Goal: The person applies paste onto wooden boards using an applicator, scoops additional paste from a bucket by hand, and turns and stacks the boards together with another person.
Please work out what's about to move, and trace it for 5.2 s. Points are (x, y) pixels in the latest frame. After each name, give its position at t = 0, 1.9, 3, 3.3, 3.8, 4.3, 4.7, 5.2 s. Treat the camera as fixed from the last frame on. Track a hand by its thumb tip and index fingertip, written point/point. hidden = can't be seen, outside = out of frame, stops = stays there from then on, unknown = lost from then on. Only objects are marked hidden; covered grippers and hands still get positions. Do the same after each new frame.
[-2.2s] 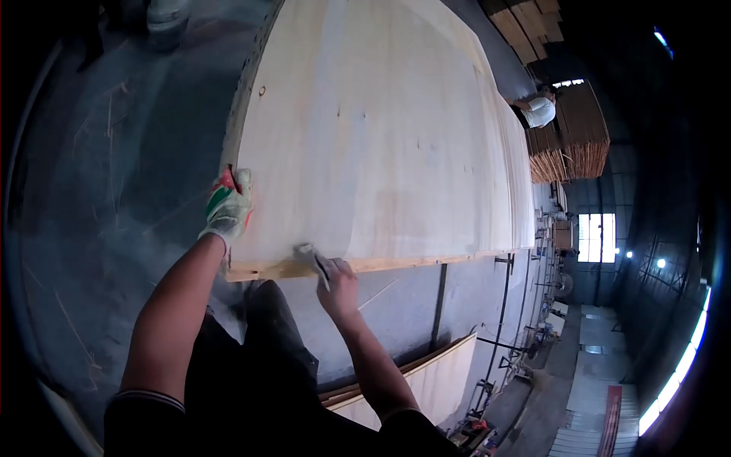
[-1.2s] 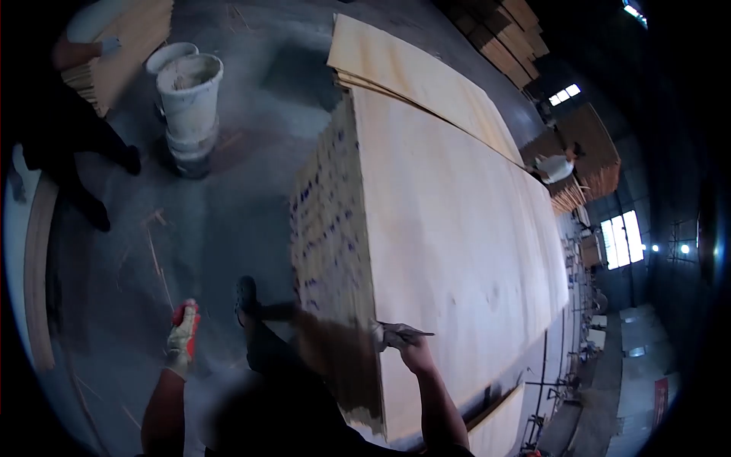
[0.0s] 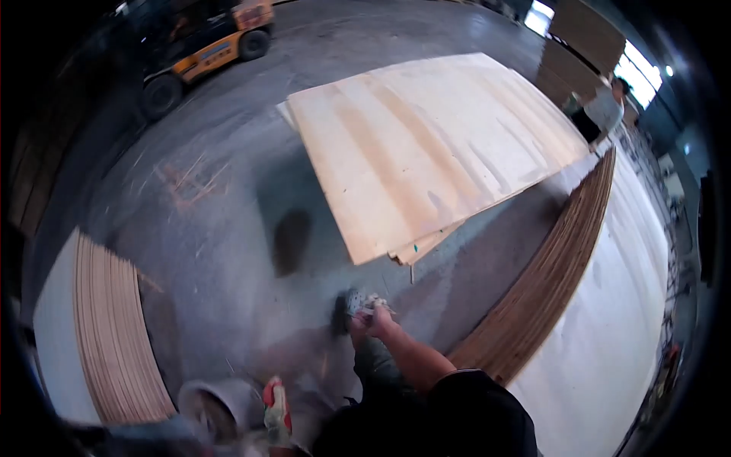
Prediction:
putty knife loaded with paste: (368, 306) (430, 257) (236, 413) (225, 441) (250, 415) (229, 448) (307, 166) (316, 85)
plywood sheet with yellow streaks: (432, 143) (505, 53) (581, 350) (642, 254) stops
right hand: (369, 305)/(358, 311) (435, 258)/(426, 255) (238, 413)/(236, 413) (223, 442)/(223, 442) (255, 416)/(255, 414) (225, 456)/(235, 454) (304, 165)/(324, 162) (316, 83)/(321, 83)

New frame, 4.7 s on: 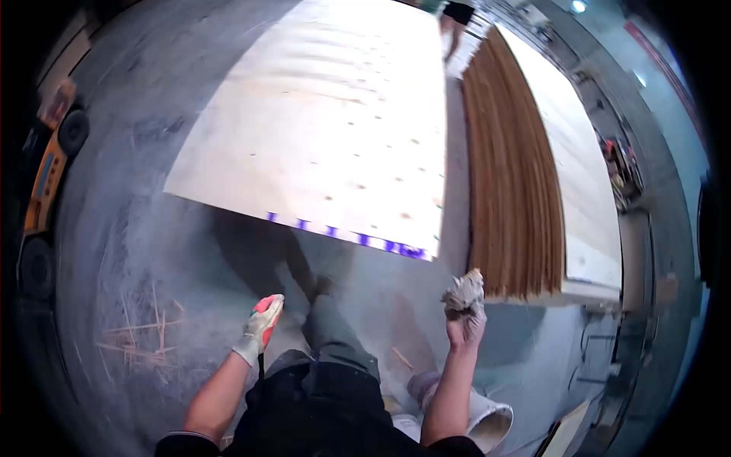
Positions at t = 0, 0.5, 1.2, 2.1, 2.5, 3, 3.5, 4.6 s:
putty knife loaded with paste: (465, 292) (247, 148) (200, 120) (319, 115) (262, 94) (236, 82) (260, 57) (359, 42)
left hand: (278, 302)/(281, 298) (145, 347)/(150, 351) (112, 150)/(112, 154) (280, 56)/(292, 48) (279, 55)/(291, 47) (280, 50)/(291, 44) (291, 34)/(304, 30) (345, 28)/(346, 25)
right hand: (477, 298)/(478, 279) (248, 147)/(248, 141) (201, 117)/(205, 116) (318, 114)/(322, 117) (256, 95)/(264, 95) (236, 79)/(236, 83) (260, 55)/(261, 59) (354, 41)/(356, 43)

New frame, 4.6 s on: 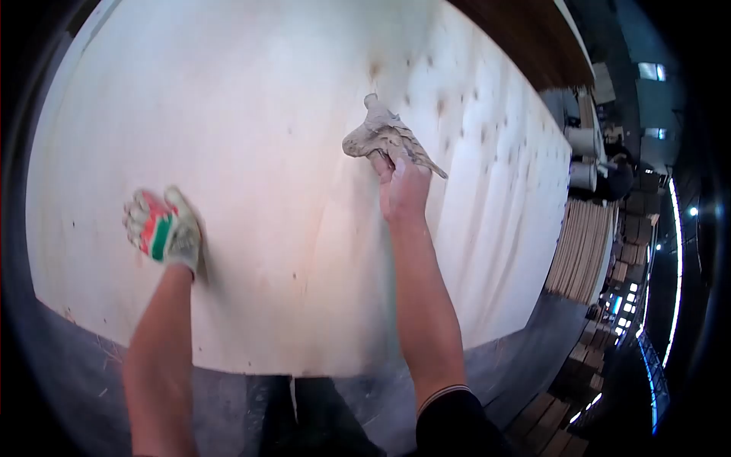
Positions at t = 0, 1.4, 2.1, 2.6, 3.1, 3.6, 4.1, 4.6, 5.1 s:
putty knife loaded with paste: (383, 137) (277, 383) (166, 373) (96, 343) (81, 56) (52, 155) (56, 269) (44, 300) hidden
left hand: (171, 193)/(139, 192) (96, 287)/(76, 263) (84, 311)/(68, 279) (36, 277)/(29, 254) (32, 198)/(29, 193) (34, 197)/(33, 192) (38, 328)/(41, 324) unknown
right hand: (387, 157)/(385, 151) (281, 388)/(283, 377) (165, 375)/(167, 367) (97, 348)/(99, 338) (81, 55)/(88, 48) (51, 163)/(53, 154) (56, 276)/(57, 264) (43, 301)/(45, 294) unknown

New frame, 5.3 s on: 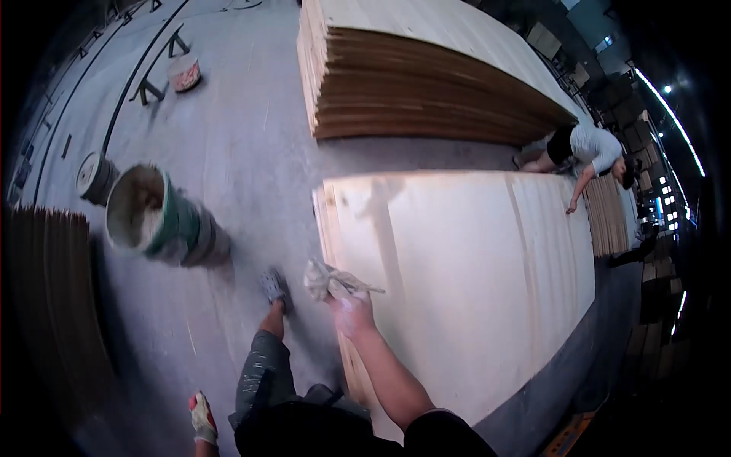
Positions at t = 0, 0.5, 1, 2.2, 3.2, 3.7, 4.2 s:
putty knife loaded with paste: (331, 281) (368, 45) outside outside outside outside outside
left hand: (200, 391)/(204, 396) (220, 83)/(220, 88) (185, 86)/(191, 89) outside outside (447, 1)/(453, 2) outside
right hand: (333, 285)/(328, 274) (365, 45)/(364, 45) outside outside outside outside outside

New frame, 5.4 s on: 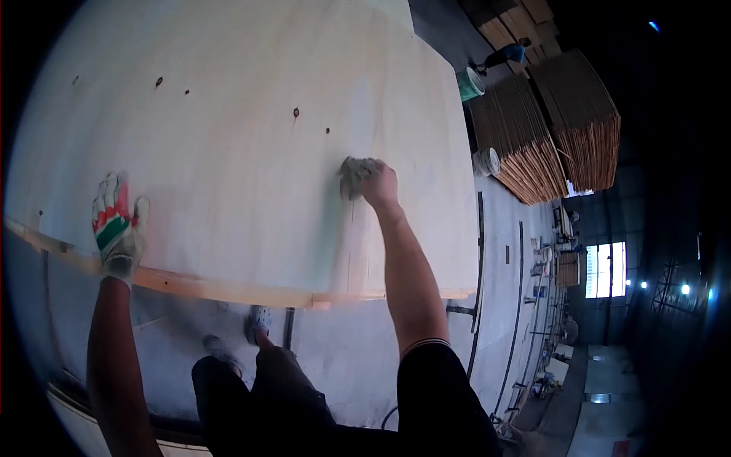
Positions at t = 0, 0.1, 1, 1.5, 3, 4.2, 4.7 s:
putty knife loaded with paste: (359, 174) (360, 198) (373, 291) (352, 242) (328, 187) (182, 222) (165, 103)
left hand: (136, 201)/(121, 175) (136, 201)/(122, 176) (135, 201)/(121, 177) (136, 200)/(121, 175) (56, 161)/(48, 149) unknown
right hand: (365, 173)/(366, 170) (369, 201)/(367, 196) (380, 286)/(374, 282) (361, 251)/(357, 241) (339, 187)/(335, 183) (180, 226)/(183, 206) (168, 99)/(170, 98)

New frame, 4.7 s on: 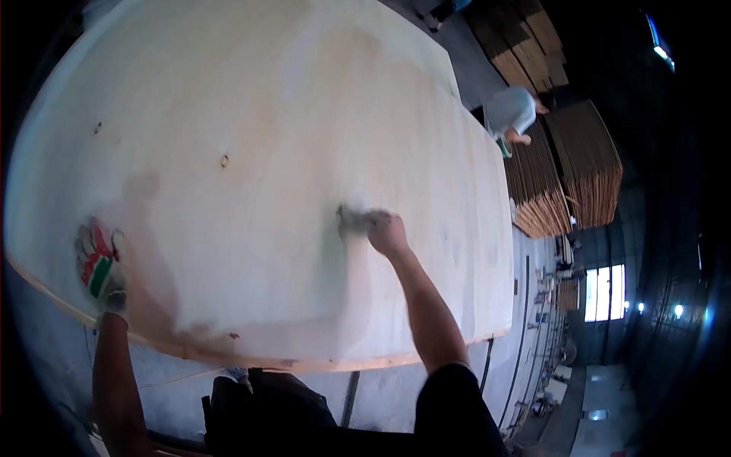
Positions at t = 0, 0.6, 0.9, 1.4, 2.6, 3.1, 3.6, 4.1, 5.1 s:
putty knife loaded with paste: (359, 218) (280, 113) (246, 248) (247, 323) (274, 311) (153, 367) (125, 129) (83, 74) hidden
left hand: (114, 237)/(92, 221) (111, 238)/(87, 220) (112, 243)/(88, 225) (112, 267)/(97, 235) (39, 217)/(29, 199) (26, 217)/(25, 200) unknown
right hand: (366, 218)/(363, 214) (287, 116)/(282, 112) (262, 268)/(257, 252) (253, 333)/(249, 314) (279, 320)/(282, 311) (150, 368)/(150, 359) (123, 136)/(129, 132) (83, 75)/(86, 72) unknown

